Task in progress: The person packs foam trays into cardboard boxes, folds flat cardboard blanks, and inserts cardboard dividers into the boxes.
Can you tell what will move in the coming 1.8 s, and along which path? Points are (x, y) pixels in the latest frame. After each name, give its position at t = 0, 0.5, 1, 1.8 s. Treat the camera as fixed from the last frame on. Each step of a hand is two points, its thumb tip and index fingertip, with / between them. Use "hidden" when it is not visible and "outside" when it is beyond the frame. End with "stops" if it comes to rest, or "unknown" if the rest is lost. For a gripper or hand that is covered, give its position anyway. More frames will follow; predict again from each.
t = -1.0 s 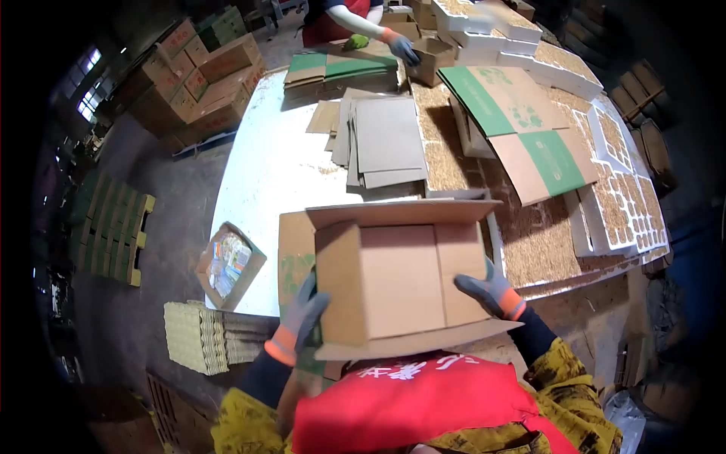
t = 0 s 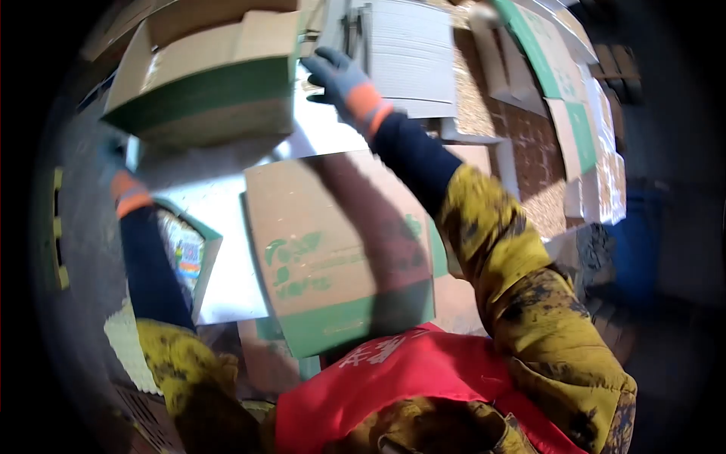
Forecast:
small bundle of flat green-printed cardboard blanks: (272, 358) (272, 358) (272, 358) (282, 370)
left hand: (120, 145)/(114, 137) (291, 267)/(269, 253) (299, 383)/(296, 381) (297, 393)/(298, 391)
right hand: (305, 75)/(313, 59) (479, 237)/(484, 222) (442, 380)/(424, 379) (302, 323)/(300, 309)

